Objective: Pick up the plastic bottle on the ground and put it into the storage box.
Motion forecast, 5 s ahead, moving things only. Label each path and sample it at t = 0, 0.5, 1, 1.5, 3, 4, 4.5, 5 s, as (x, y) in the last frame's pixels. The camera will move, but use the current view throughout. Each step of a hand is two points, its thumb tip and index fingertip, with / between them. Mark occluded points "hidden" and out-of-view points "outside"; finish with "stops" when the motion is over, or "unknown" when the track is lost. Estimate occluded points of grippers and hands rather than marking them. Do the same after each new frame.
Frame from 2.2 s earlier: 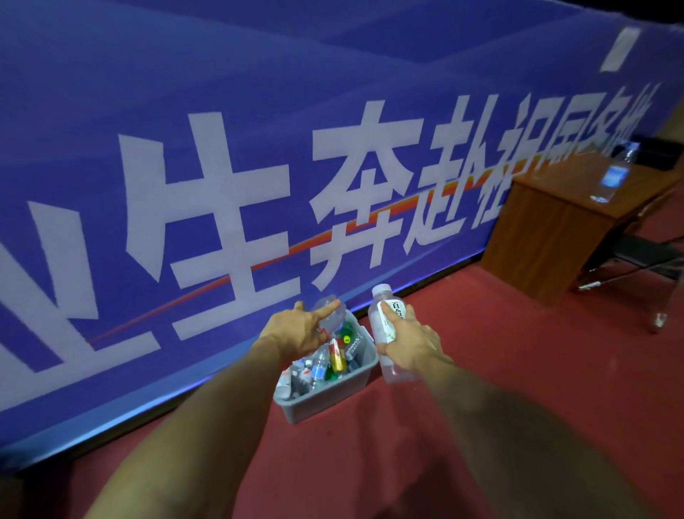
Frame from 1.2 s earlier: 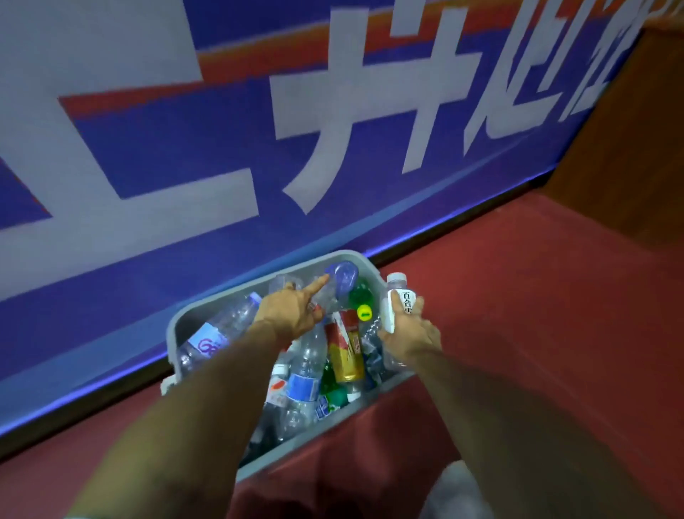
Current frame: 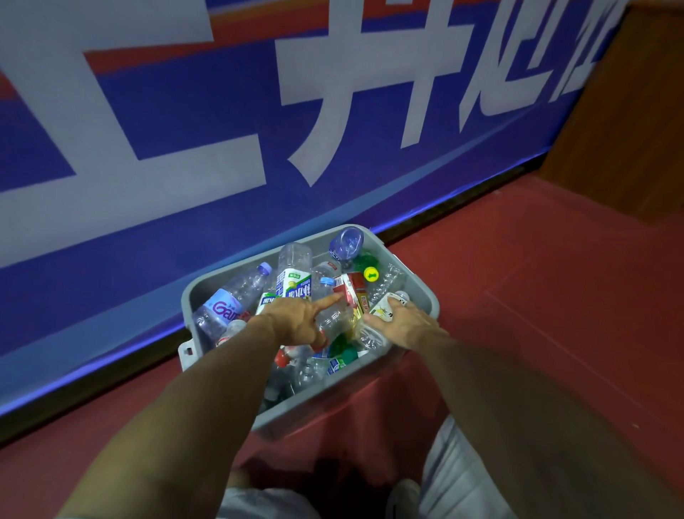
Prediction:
clear cola bottle with red label: (315, 334) (325, 355) (325, 355) hidden hidden hidden hidden hidden
left hand: (327, 342)/(342, 291) (343, 333)/(346, 289) (471, 74)/(452, 64) unknown
right hand: (363, 313)/(391, 297) (377, 291)/(401, 273) (558, 65)/(569, 44) unknown

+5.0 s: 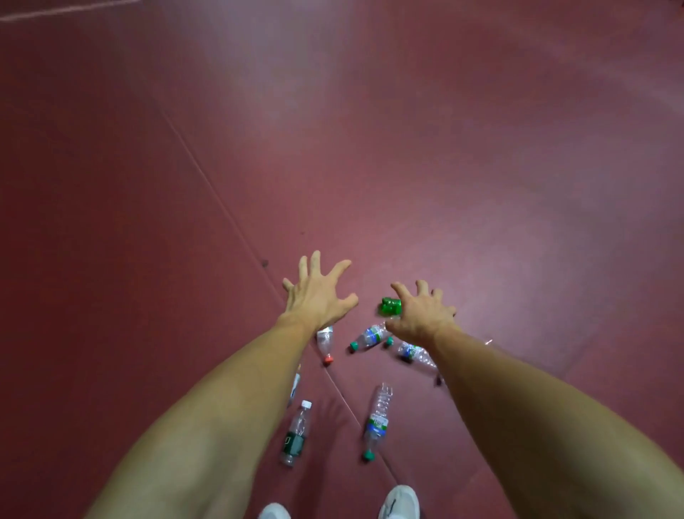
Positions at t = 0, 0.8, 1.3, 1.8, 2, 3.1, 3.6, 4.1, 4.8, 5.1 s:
clear bottle with dark green label and white cap: (296, 436) (296, 436) (296, 436) (296, 436) (296, 436) (320, 411) (348, 373) (502, 319) hidden hidden
clear bottle with green cap and blue-green label: (377, 422) (377, 422) (377, 422) (377, 422) (349, 404) (356, 399) (399, 380) (515, 385) outside hidden
left hand: (352, 295)/(347, 259) (324, 408)/(319, 375) (326, 422)/(321, 389) (310, 428)/(303, 395) (317, 420)/(315, 393) (327, 417)/(324, 388) (353, 386)/(351, 354) (485, 344)/(507, 292) unknown
right hand: (388, 320)/(393, 284) (354, 400)/(365, 369) (356, 400)/(345, 373) (333, 407)/(332, 374) (336, 410)/(337, 377) (344, 418)/(346, 377) (390, 390)/(385, 354) (572, 404)/(572, 328) unknown

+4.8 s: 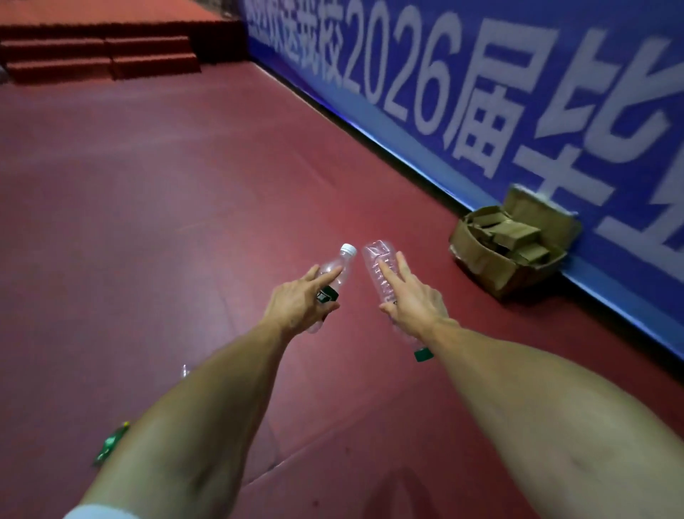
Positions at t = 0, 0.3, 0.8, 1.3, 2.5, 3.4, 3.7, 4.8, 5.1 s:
clear bottle with dark green label and white cap: (330, 286) (513, 278) outside outside outside outside outside outside outside
clear bottle with green cap and blue-green label: (395, 300) (571, 311) outside outside outside outside outside outside outside
left hand: (340, 300)/(341, 263) (505, 295)/(510, 262) outside outside outside outside outside outside outside
right hand: (379, 301)/(381, 254) (551, 309)/(561, 266) outside outside outside outside outside outside outside

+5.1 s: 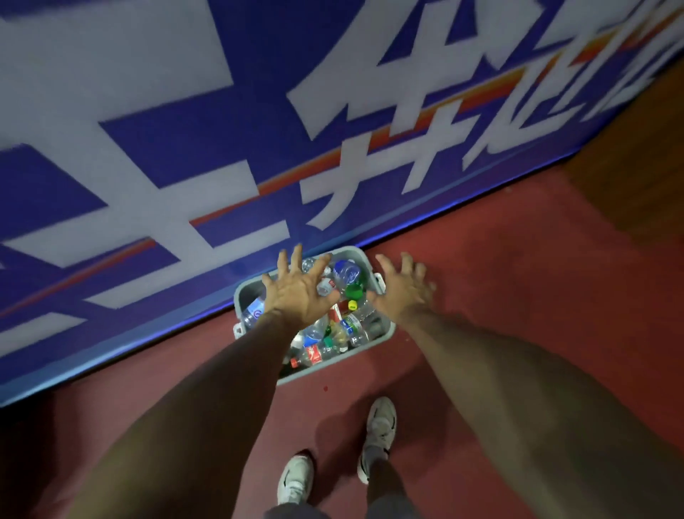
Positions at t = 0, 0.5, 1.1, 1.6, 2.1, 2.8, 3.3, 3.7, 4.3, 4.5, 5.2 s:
left hand: (340, 287)/(326, 250) (474, 337)/(484, 265) outside unknown
right hand: (367, 290)/(380, 253) (539, 389)/(600, 340) unknown

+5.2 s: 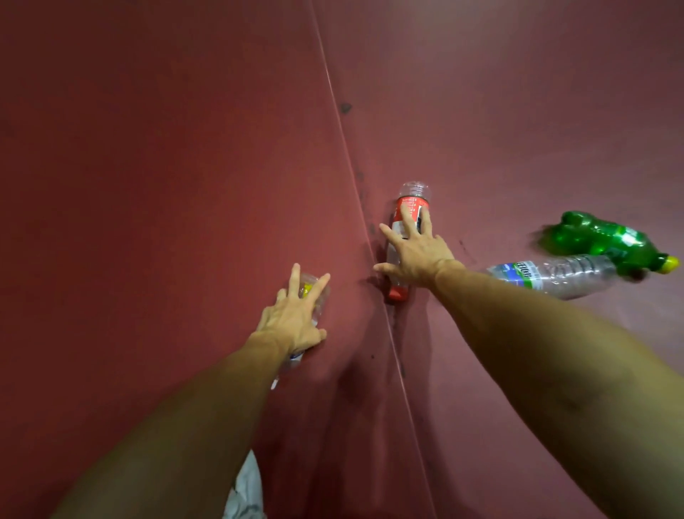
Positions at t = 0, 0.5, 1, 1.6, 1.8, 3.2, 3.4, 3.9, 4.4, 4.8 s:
clear bottle with yellow and white label: (299, 323) (336, 296) (335, 304) (334, 302) (333, 302) hidden hidden hidden hidden hidden
clear bottle with red cap and red-white label: (407, 238) (407, 238) (406, 262) (401, 263) (401, 262) hidden hidden hidden hidden hidden
left hand: (322, 331)/(327, 272) (348, 312)/(350, 261) stops
right hand: (375, 264)/(384, 221) (395, 274)/(402, 232) (392, 280)/(397, 226) (381, 278)/(390, 225) (383, 276)/(389, 223) unknown

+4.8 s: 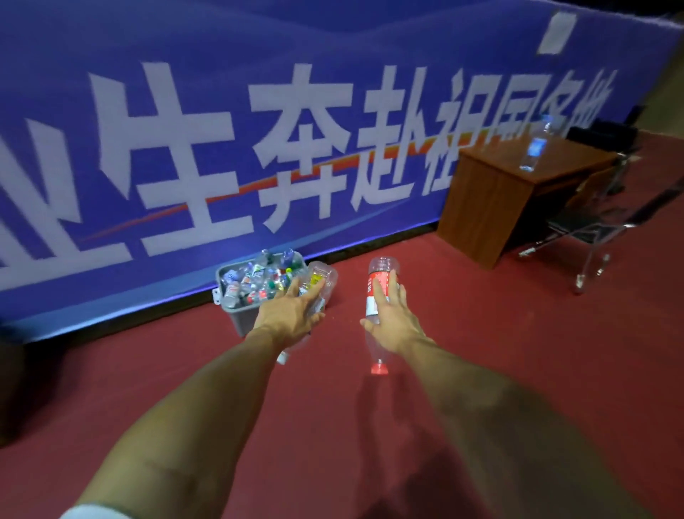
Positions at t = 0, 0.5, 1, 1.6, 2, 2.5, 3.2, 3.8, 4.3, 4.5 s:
clear bottle with yellow and white label: (307, 305) (283, 239) (241, 204) (215, 202) (231, 239) (244, 259) (242, 259) (242, 259) hidden hidden
clear bottle with red cap and red-white label: (382, 311) (333, 239) (283, 208) (260, 211) (270, 249) (270, 266) (277, 266) (277, 266) hidden hidden
left hand: (324, 310)/(325, 276) (296, 241)/(290, 219) (253, 204)/(243, 188) (226, 203)/(220, 191) (239, 240)/(234, 229) (250, 263)/(244, 251) (236, 223)/(233, 215) (196, 165)/(186, 151) (50, 249)/(6, 239) outside
right hand: (364, 319)/(378, 278) (321, 241)/(324, 211) (274, 212)/(274, 187) (248, 209)/(255, 192) (259, 247)/(267, 234) (260, 264)/(267, 252) (256, 222)/(262, 214) (222, 169)/(218, 155) (85, 232)/(55, 215) outside

